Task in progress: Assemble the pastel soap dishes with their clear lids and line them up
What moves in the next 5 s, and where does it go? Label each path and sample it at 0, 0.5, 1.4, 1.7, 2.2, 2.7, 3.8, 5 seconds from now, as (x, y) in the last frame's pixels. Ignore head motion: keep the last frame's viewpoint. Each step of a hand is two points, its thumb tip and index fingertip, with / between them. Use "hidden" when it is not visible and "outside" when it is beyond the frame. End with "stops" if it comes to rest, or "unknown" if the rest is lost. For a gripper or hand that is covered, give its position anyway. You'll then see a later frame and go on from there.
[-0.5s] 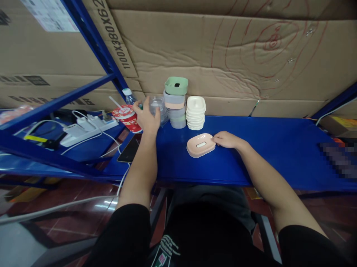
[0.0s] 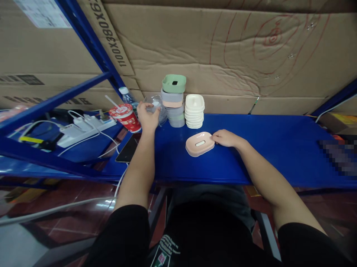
pink soap dish tray: (200, 143) (200, 143) (200, 143) (200, 145) (205, 138) (253, 118) (270, 121) (270, 121)
clear plastic lid: (154, 105) (143, 89) (199, 137) (200, 139) (206, 135) (254, 115) (271, 118) (271, 118)
cream soap dish base: (195, 102) (195, 102) (195, 102) (195, 102) (195, 102) (195, 102) (197, 102) (209, 139)
left hand: (157, 110)/(152, 107) (137, 99)/(143, 108) (198, 138)/(192, 142) (198, 140)/(191, 146) (197, 129)/(196, 136) (199, 139)/(196, 133) (194, 113)/(192, 108) (179, 101)/(177, 90)
right hand: (211, 137)/(217, 144) (210, 128)/(216, 134) (205, 130)/(213, 139) (204, 131)/(214, 141) (205, 137)/(204, 128) (248, 121)/(255, 116) (214, 135)/(212, 127) (217, 138)/(220, 142)

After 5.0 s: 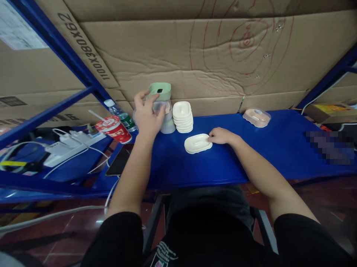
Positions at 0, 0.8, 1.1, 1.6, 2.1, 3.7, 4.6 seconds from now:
green soap dish tray: (160, 91) (176, 111) (194, 126) (197, 141) stops
clear plastic lid: (144, 115) (144, 115) (144, 115) (144, 115) (144, 115) (184, 114) (197, 139)
left hand: (165, 109)/(161, 98) (167, 116)/(160, 106) (184, 126)/(181, 117) (186, 141)/(184, 141) (186, 134)/(183, 132) (170, 121)/(170, 119) (191, 134)/(182, 148)
right hand: (209, 140)/(212, 143) (203, 126)/(205, 123) (206, 120)/(210, 127) (203, 136)/(211, 141) (204, 137)/(213, 142) (208, 121)/(207, 126) (201, 132)/(211, 141)

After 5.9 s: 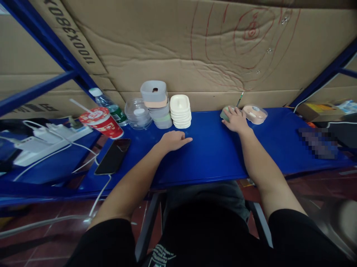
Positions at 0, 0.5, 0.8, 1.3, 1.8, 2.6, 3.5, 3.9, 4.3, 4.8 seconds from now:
green soap dish tray: (228, 115) (243, 116) stops
clear plastic lid: (229, 112) (243, 113) stops
cream soap dish base: (180, 103) (180, 103) (180, 103) (180, 103) (179, 102) (200, 142) stops
lavender-gray soap dish tray: (153, 90) (153, 90) (153, 90) (153, 90) (153, 90) (153, 90) (151, 87) (198, 118) (201, 135) (196, 137)
left hand: (192, 139)/(182, 143) (179, 123)/(176, 128) (147, 109)/(147, 111) (144, 113)/(142, 112) (181, 119)/(182, 109) (196, 144)/(188, 146) (159, 105)/(155, 97) (188, 132)/(190, 128) (187, 144)/(187, 140) (181, 144)/(186, 137)
right hand: (222, 121)/(224, 110) (217, 117)/(218, 108) (213, 123)/(217, 108) (216, 119)/(218, 114) (205, 129)/(203, 121) (209, 125)/(206, 121) (206, 129)/(204, 123) (214, 109)/(209, 113) (206, 131)/(205, 127) (201, 138)/(202, 135)

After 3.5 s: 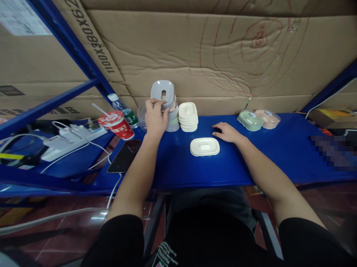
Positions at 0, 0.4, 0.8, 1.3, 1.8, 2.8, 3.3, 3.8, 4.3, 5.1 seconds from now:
lavender-gray soap dish tray: (162, 93) (205, 123) (207, 139) (203, 141) stops
clear plastic lid: (143, 113) (143, 113) (143, 113) (143, 113) (151, 113) (151, 88) (200, 130) (201, 138) stops
left hand: (168, 110)/(165, 103) (194, 136)/(197, 132) (193, 148)/(194, 144) (188, 147)/(192, 141) (151, 115)/(150, 112) (157, 108)/(153, 107) (192, 127)/(191, 132) (195, 134)/(190, 143) (194, 134)/(191, 139) (194, 133)/(191, 139)
right hand: (213, 134)/(211, 128) (221, 114)/(216, 118) (212, 135)/(211, 132) (207, 142)/(208, 139) (207, 141)/(208, 138) (208, 132)/(209, 127) (210, 125)/(217, 133) (208, 132)/(217, 140) (208, 132)/(219, 142) (205, 139)/(203, 131)

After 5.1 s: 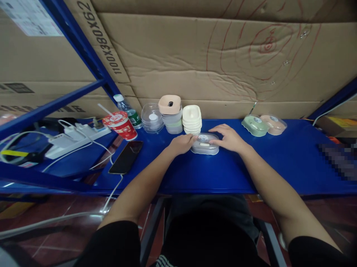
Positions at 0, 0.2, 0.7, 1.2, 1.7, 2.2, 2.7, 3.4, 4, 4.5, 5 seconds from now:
lavender-gray soap dish tray: (205, 146) (205, 145) (204, 145) (227, 131) (237, 126) (243, 126) stops
clear plastic lid: (205, 142) (205, 141) (205, 141) (228, 127) (238, 122) (244, 122) stops
cream soap dish base: (192, 113) (192, 113) (192, 113) (192, 113) (192, 113) (192, 113) (193, 114) (212, 140) (208, 150) stops
pink soap dish tray: (170, 105) (170, 105) (170, 105) (170, 105) (170, 105) (170, 105) (170, 105) (170, 105) (170, 104) (167, 95) (213, 136)
left hand: (198, 136)/(194, 142) (196, 134)/(195, 140) (198, 136)/(191, 147) (201, 139)/(197, 141) (201, 143)/(198, 140) (199, 140)/(197, 135) (194, 132)/(190, 117) (203, 151)/(199, 142) (174, 114)/(162, 102) (168, 112)/(162, 107) (202, 145)/(203, 138)
right hand: (208, 143)/(207, 134) (207, 153)/(200, 139) (209, 157)/(202, 134) (223, 140)/(229, 122) (233, 128)/(234, 119) (217, 135)/(215, 125) (215, 138)/(216, 129) (217, 139)/(215, 131) (219, 138)/(216, 131) (219, 139)/(216, 131) (221, 127)/(216, 126)

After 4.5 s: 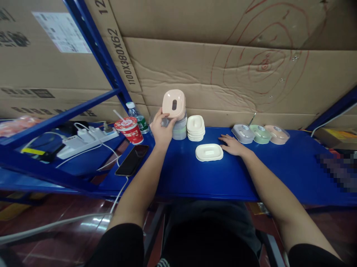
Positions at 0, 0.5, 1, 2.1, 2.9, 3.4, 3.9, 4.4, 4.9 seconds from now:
pink soap dish tray: (174, 105) (215, 143) (209, 148) (207, 148) stops
clear plastic lid: (160, 122) (160, 122) (160, 122) (160, 122) (161, 123) (160, 106) (207, 141) (208, 143) (208, 146)
left hand: (174, 119)/(169, 115) (205, 151)/(205, 145) (197, 149)/(201, 145) (191, 135)/(187, 133) (165, 126)/(163, 126) (147, 117)/(149, 115) (197, 133)/(197, 132) (204, 143)/(197, 132) (204, 146)/(198, 144)
right hand: (220, 146)/(218, 139) (222, 135)/(218, 133) (220, 144)/(217, 143) (216, 145)/(213, 143) (215, 145)/(213, 143) (212, 144)/(214, 139) (214, 138)/(221, 147) (215, 140)/(223, 151) (214, 142)/(224, 154)

